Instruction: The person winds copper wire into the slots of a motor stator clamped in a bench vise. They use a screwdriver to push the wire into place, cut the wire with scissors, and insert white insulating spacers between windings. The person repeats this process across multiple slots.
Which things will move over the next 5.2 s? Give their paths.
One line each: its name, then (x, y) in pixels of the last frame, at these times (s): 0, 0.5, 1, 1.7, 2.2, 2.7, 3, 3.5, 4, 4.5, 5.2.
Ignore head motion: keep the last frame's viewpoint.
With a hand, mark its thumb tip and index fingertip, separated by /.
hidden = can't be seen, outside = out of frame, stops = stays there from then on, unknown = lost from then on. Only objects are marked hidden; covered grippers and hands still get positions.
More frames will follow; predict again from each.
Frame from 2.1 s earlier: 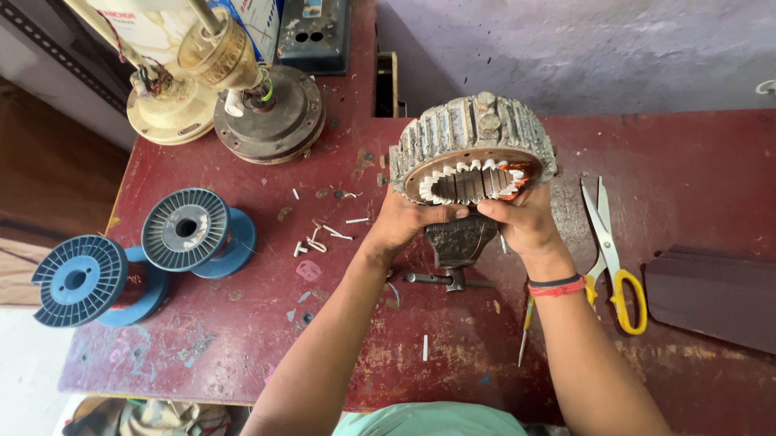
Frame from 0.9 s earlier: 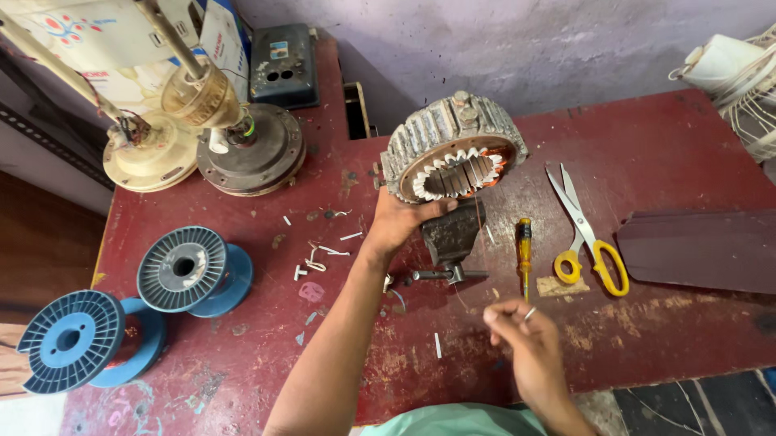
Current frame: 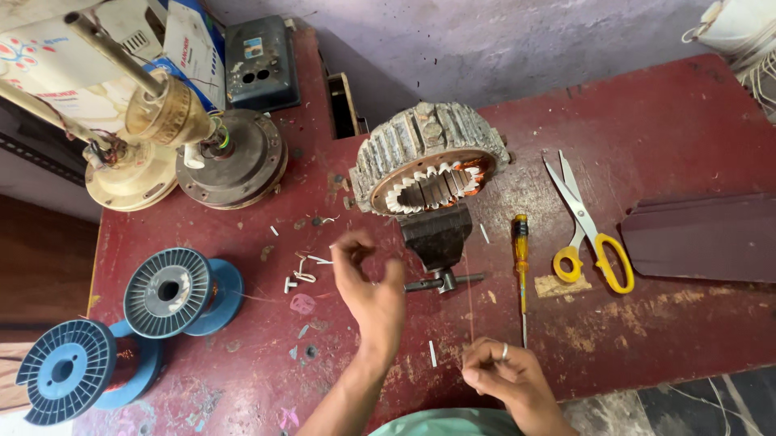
thin copper wire strand: (470, 303) (467, 290) (463, 235) (437, 200) (436, 188) (455, 216) stops
left hand: (405, 253)/(383, 223) (460, 265)/(463, 245) (447, 253)/(441, 234) (329, 131)/(388, 149) (371, 129)/(406, 146) (370, 129)/(402, 145) (366, 127)/(408, 139) (368, 121)/(410, 136) (377, 121)/(418, 137) (367, 125)/(411, 137) (374, 130)/(416, 134)
right hand: (471, 374)/(474, 377) (467, 381)/(474, 386) (477, 247)/(477, 256) (439, 200)/(442, 208) (439, 192)/(445, 196) (464, 228)/(461, 231) (468, 228)/(464, 235) (458, 230)/(460, 239) (460, 230)/(464, 239) (458, 233)/(461, 238) (462, 230)/(468, 240)

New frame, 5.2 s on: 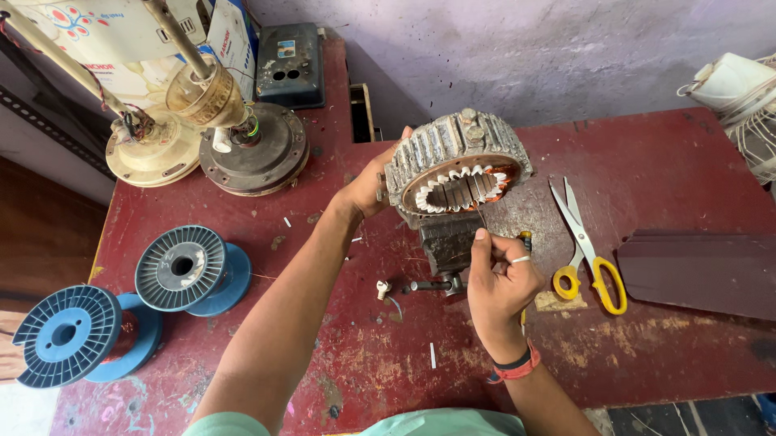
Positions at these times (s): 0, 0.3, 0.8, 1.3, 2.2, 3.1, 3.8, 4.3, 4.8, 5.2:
left hand: (404, 133)/(440, 142) (389, 146)/(419, 135) (453, 225)/(443, 188) (459, 222)/(449, 188) stops
right hand: (481, 233)/(485, 243) (482, 233)/(484, 247) (479, 238)/(481, 254) (482, 244)/(483, 260) (482, 233)/(532, 174) (474, 215)/(469, 175) (472, 212)/(466, 178) (473, 225)/(488, 213) (482, 225)/(487, 227) (480, 229)/(486, 233)

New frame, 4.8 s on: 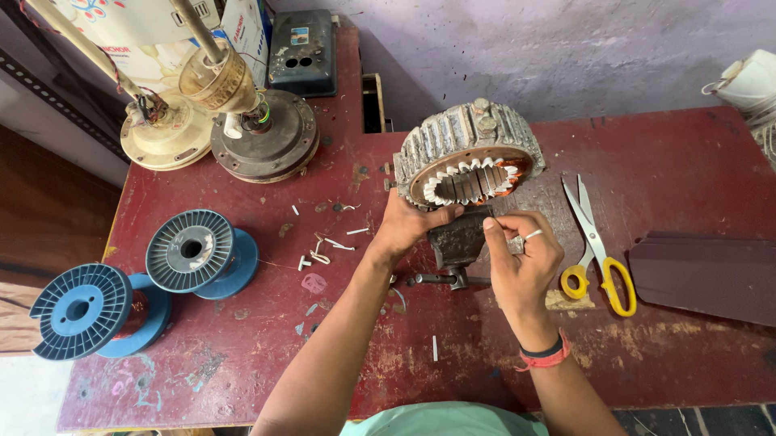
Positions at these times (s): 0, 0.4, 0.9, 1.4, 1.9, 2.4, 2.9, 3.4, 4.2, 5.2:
yellow-handled screwdriver: (529, 287) (529, 287) (529, 287) (529, 287) (529, 287) (529, 287) (529, 287) (529, 287) (529, 281) (557, 306)
right hand: (488, 221)/(494, 224) (487, 226)/(493, 230) (483, 219)/(489, 223) (487, 227)/(492, 233) (494, 208)/(521, 142) (482, 208)/(478, 166) (481, 208)/(480, 163) (477, 204)/(476, 163) (519, 317)/(525, 319) (496, 237)/(509, 238)

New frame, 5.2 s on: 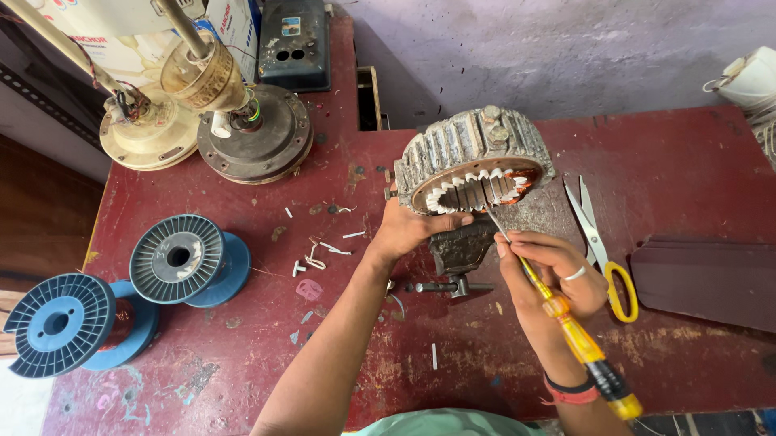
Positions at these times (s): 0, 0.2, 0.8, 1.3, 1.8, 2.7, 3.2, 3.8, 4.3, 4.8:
yellow-handled screwdriver: (569, 322) (567, 318) (539, 319) (537, 322) (531, 315) (527, 311) (520, 289) (512, 284) (542, 342) (527, 331)
right hand: (501, 246)/(516, 248) (500, 244)/(516, 248) (495, 246)/(506, 249) (502, 251)/(516, 250) (494, 246)/(508, 246) (493, 242)/(507, 247) (487, 224)/(496, 222) (485, 211)/(493, 217) (495, 264)/(508, 258) (478, 260)/(487, 255)

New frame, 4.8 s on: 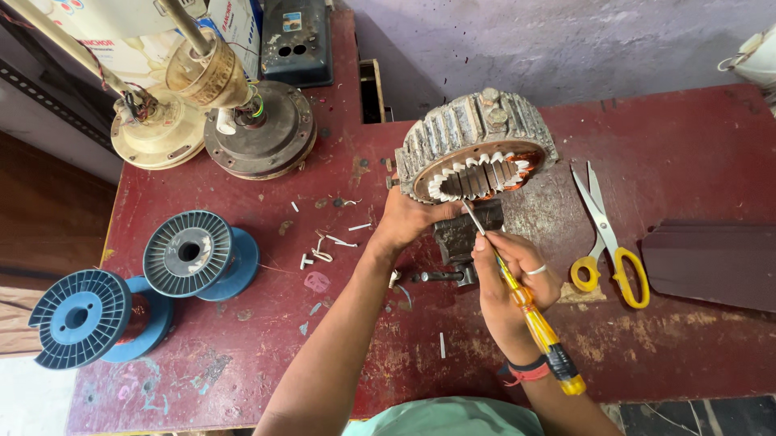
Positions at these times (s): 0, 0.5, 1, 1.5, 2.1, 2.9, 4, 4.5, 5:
yellow-handled screwdriver: (531, 311) (483, 273) (474, 262) (491, 284) (507, 318) (553, 293) (539, 305) (529, 295) (523, 285)
right hand: (480, 243)/(489, 237) (458, 221)/(470, 218) (457, 207)/(464, 215) (463, 224)/(471, 224) (474, 245)/(484, 244) (501, 224)/(510, 224) (502, 232)/(512, 234) (499, 230)/(506, 236) (493, 223)/(502, 223)

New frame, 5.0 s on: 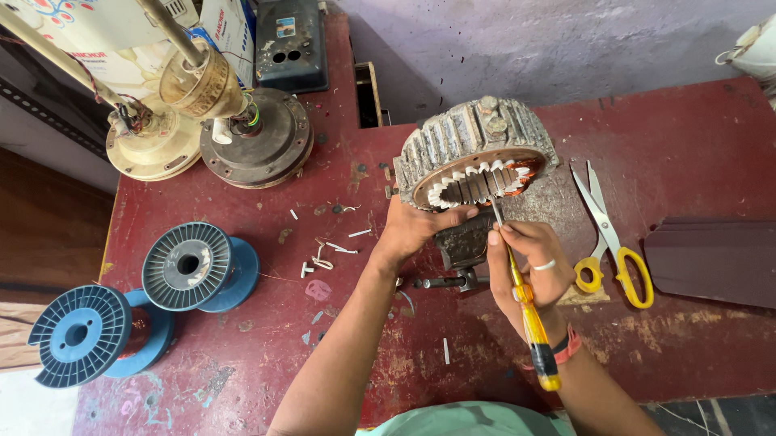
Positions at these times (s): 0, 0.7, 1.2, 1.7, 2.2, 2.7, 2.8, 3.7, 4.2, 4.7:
yellow-handled screwdriver: (527, 305) (521, 279) (547, 318) (573, 275) (576, 285) stops
blue wire spool with grey top: (200, 269) (200, 269) (200, 269) (200, 269) (200, 269) (200, 269) (200, 269) (200, 269) (200, 272) (243, 296)
thin copper wire strand: hidden hidden hidden hidden (409, 295) (427, 301) (427, 304) (441, 310) (435, 306) hidden
left hand: (474, 216)/(466, 185) (470, 216)/(463, 184) (473, 215)/(464, 179) (429, 252)/(407, 213) (410, 317)/(422, 279) (410, 348)/(426, 307) (411, 344)/(431, 307) (463, 277)/(488, 244) (252, 286)/(215, 247) (240, 294)/(222, 254)
right hand: (494, 231)/(504, 232) (488, 208)/(497, 211) (497, 235)/(507, 235) (557, 280)/(571, 282) (509, 280)/(514, 269) (460, 293)/(445, 278) (462, 306)/(447, 282) (460, 306)/(439, 301) (465, 305)/(450, 293) (436, 374)/(455, 332)

